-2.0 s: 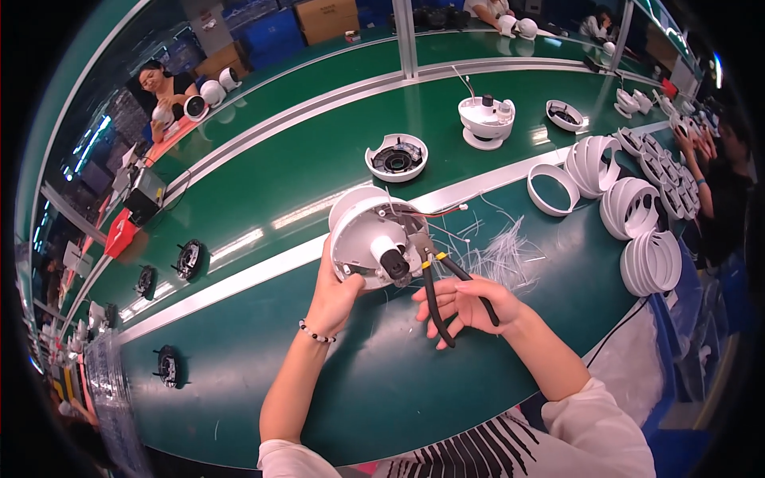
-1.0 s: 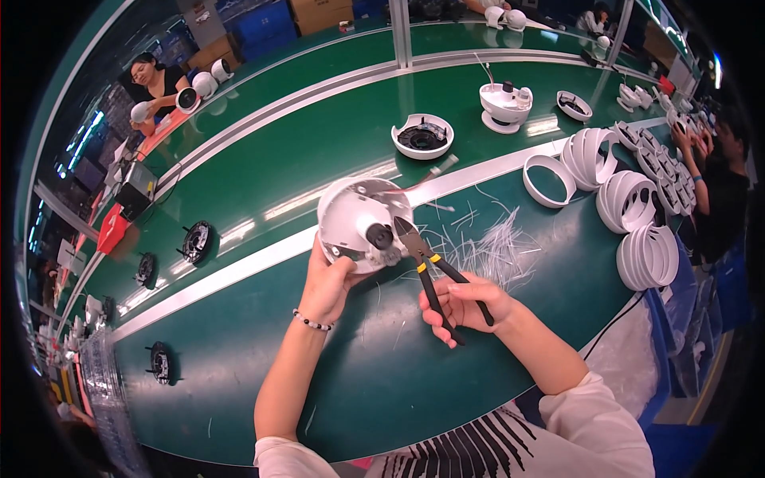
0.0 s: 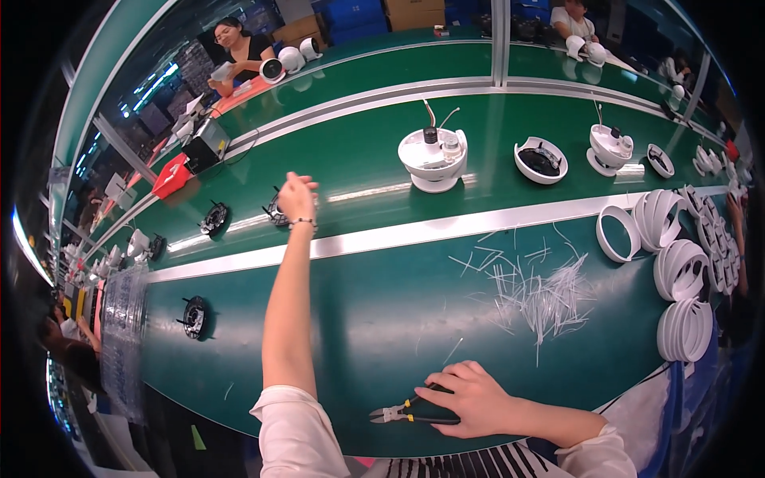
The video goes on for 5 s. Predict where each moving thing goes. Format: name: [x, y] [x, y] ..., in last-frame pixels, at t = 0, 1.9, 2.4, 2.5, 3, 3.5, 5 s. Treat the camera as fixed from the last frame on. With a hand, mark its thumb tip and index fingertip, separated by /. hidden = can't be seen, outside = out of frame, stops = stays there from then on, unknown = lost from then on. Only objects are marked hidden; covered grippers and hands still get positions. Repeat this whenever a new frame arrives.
black-handled cutting pliers: [409, 412] [389, 417] stops
black round plate with circuit board: [279, 210] [381, 233] [389, 277] [382, 281] [358, 289] [341, 291] [288, 305]
white plastic ring cover: [618, 233] [424, 361] [403, 276] [398, 281] [377, 288] [363, 283] [305, 304]
left hand: [292, 172]/[309, 181] [365, 241]/[359, 227] [392, 263]/[394, 246] [389, 264]/[398, 245] [363, 263]/[382, 247] [351, 273]/[385, 261] [308, 262]/[364, 263]
right hand: [439, 425]/[422, 395] [440, 389]/[419, 310] [408, 308]/[450, 202] [407, 315]/[443, 208] [389, 328]/[422, 219] [372, 320]/[425, 220] [351, 340]/[350, 256]

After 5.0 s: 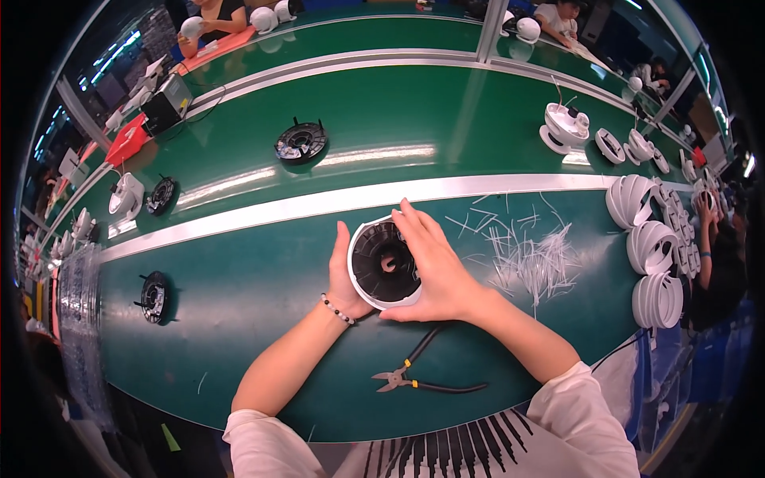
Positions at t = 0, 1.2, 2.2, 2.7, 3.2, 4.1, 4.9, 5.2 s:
black round plate with circuit board: [387, 262] [550, 222] [587, 138] stops
white plastic ring cover: [386, 263] [552, 220] [587, 138] stops
black round plate with circuit board: [300, 143] [300, 143] [300, 143] [402, 152] [391, 185] [431, 247] [441, 252] [445, 255]
white plastic ring cover: hidden hidden [680, 256] [486, 325] [496, 297] [476, 235] [464, 249] [469, 249]
left hand: [330, 220]/[397, 221] [404, 197]/[430, 201] [398, 117]/[387, 111] [419, 148]/[417, 143] [430, 206]/[415, 178] [414, 204]/[461, 206] [419, 214]/[460, 209] [419, 214]/[458, 213]
right hand: [388, 311]/[399, 210] [501, 273]/[515, 228] [667, 284]/[669, 281] [497, 373]/[492, 353] [503, 340]/[496, 252] [467, 291]/[490, 195] [465, 300]/[477, 214] [479, 305]/[477, 212]

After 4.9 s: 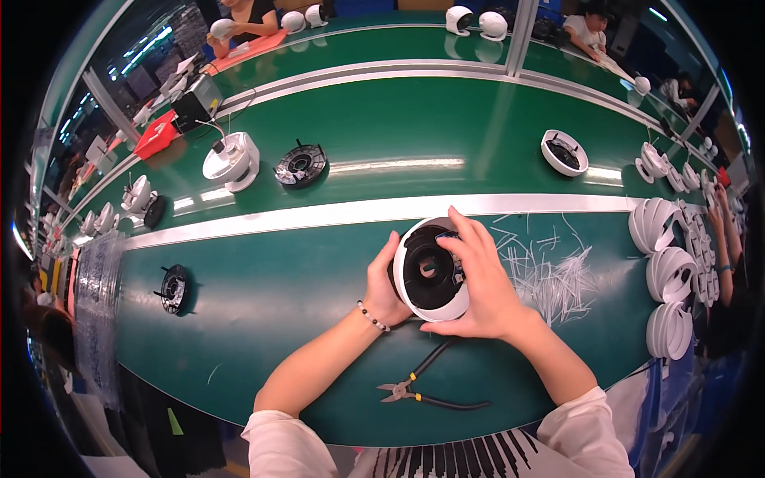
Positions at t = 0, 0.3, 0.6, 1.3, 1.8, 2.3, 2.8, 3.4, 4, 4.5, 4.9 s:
black-handled cutting pliers: [415, 387] [415, 387] [415, 387] [415, 387] [415, 387] [415, 387] [415, 387] [415, 387] [383, 369] [395, 362] [444, 294]
black round plate with circuit board: [428, 268] [429, 271] [430, 270] [419, 270] [393, 272] [381, 272] [356, 266] [446, 174] [534, 152] stops
white plastic ring cover: [433, 269] [438, 270] [435, 269] [436, 267] [406, 271] [395, 269] [363, 264] [450, 172] [535, 151] stops
black round plate with circuit board: [300, 165] [300, 165] [300, 165] [300, 165] [300, 165] [300, 165] [300, 165] [300, 165] [365, 154] [248, 248] [226, 262]
left hand: [393, 231]/[439, 226] [394, 230]/[438, 230] [392, 229]/[440, 230] [389, 232]/[431, 234] [364, 232]/[412, 231] [354, 234]/[398, 230] [320, 239]/[376, 232] [420, 151]/[435, 154] [409, 174]/[403, 149] [261, 270]/[254, 260] [255, 250]/[236, 228]
right hand: [432, 321]/[443, 235] [444, 328]/[443, 233] [441, 328]/[448, 218] [441, 329]/[444, 205] [403, 333]/[417, 218] [396, 327]/[393, 218] [354, 318]/[390, 219] [407, 326]/[437, 269] [388, 416]/[364, 349] [395, 402]/[370, 360] [464, 357]/[414, 320]

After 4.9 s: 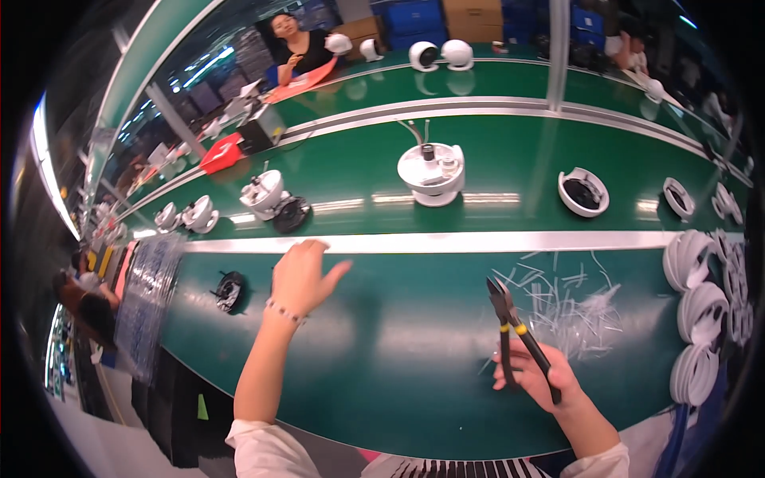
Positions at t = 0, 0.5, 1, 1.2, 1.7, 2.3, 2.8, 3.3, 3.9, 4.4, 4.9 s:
black-handled cutting pliers: [513, 329] [572, 295] [581, 283] [589, 282] [588, 277] [668, 328] [539, 389] [533, 394] [542, 397] [526, 410] [517, 425]
white camera housing with lens and wires: [432, 172] [459, 169] [533, 253] [545, 259] [563, 253] [625, 181] [587, 177] [602, 187] stops
black round plate with circuit board: [292, 214] [292, 214] [292, 214] [292, 214] [292, 214] [292, 214] [292, 214] [436, 210] [370, 284] [262, 349] [252, 355]
left hand: [347, 272]/[328, 249] [459, 192]/[457, 173] [477, 283]/[489, 229] [482, 289]/[498, 235] [501, 280]/[510, 237] [540, 193]/[532, 158] [514, 173]/[518, 184] [418, 218]/[421, 204] [365, 314]/[362, 311] [272, 356]/[256, 346] [364, 355]/[359, 356]
right hand: [550, 375]/[503, 345] [603, 324]/[537, 320] [607, 307]/[537, 317] [606, 305]/[544, 315] [592, 311]/[557, 307] [653, 362]/[600, 348] [531, 418]/[525, 383] [549, 413]/[542, 380] [569, 408]/[562, 372] [561, 422]/[553, 382] [554, 430]/[546, 393]

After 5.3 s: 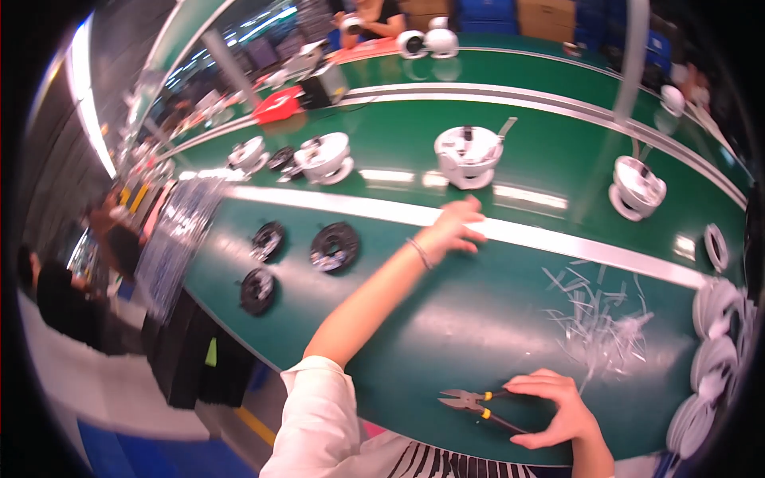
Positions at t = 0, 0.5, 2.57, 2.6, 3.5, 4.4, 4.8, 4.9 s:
black-handled cutting pliers: [486, 405] [543, 336] [546, 320] [545, 320] [556, 302] [567, 309] [569, 316] [569, 318]
white camera housing with lens and wires: [469, 155] [475, 148] [559, 253] [558, 253] [554, 250] [548, 243] [557, 248] [559, 248]
left hand: [473, 205]/[471, 211] [475, 147]/[483, 150] [521, 284]/[511, 226] [521, 283]/[510, 226] [532, 262]/[526, 232] [523, 252]/[524, 229] [531, 255]/[536, 240] [533, 256]/[535, 235]
right hand: [517, 435]/[514, 390] [580, 375]/[535, 340] [554, 351]/[544, 332] [554, 350]/[544, 331] [587, 322]/[551, 321] [614, 322]/[562, 330] [609, 335]/[567, 337] [609, 336]/[568, 338]

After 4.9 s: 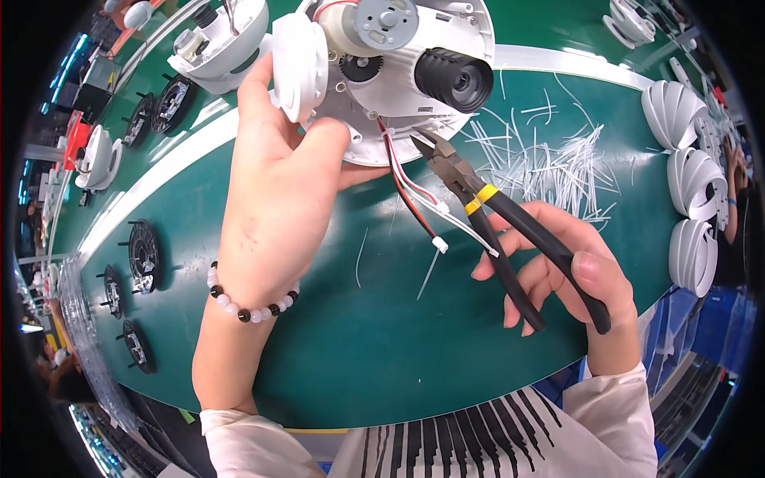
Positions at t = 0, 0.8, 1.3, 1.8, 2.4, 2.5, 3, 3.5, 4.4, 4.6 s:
black-handled cutting pliers: [479, 200] [481, 198] [465, 201] [479, 193] [399, 331] [390, 328] stops
white camera housing with lens and wires: [385, 69] [390, 79] [390, 72] [356, 47] [237, 50] [260, 41] [227, 53] [149, 101] [183, 138] [181, 149]
left hand: [337, 113]/[335, 64] [340, 110]/[340, 62] [346, 123]/[316, 46] [303, 122]/[277, 59] [173, 192]/[208, 98] [180, 208]/[210, 97] [169, 224]/[177, 136] [148, 242]/[107, 117] [148, 203]/[156, 152] [154, 231]/[155, 189]
right hand: [582, 259]/[491, 218] [543, 284]/[498, 216] [515, 285]/[482, 218] [543, 284]/[493, 201] [452, 355]/[424, 314] [443, 367]/[422, 325] [448, 299]/[352, 192] [305, 331]/[255, 189] [216, 177]/[223, 126] [228, 164]/[231, 116]

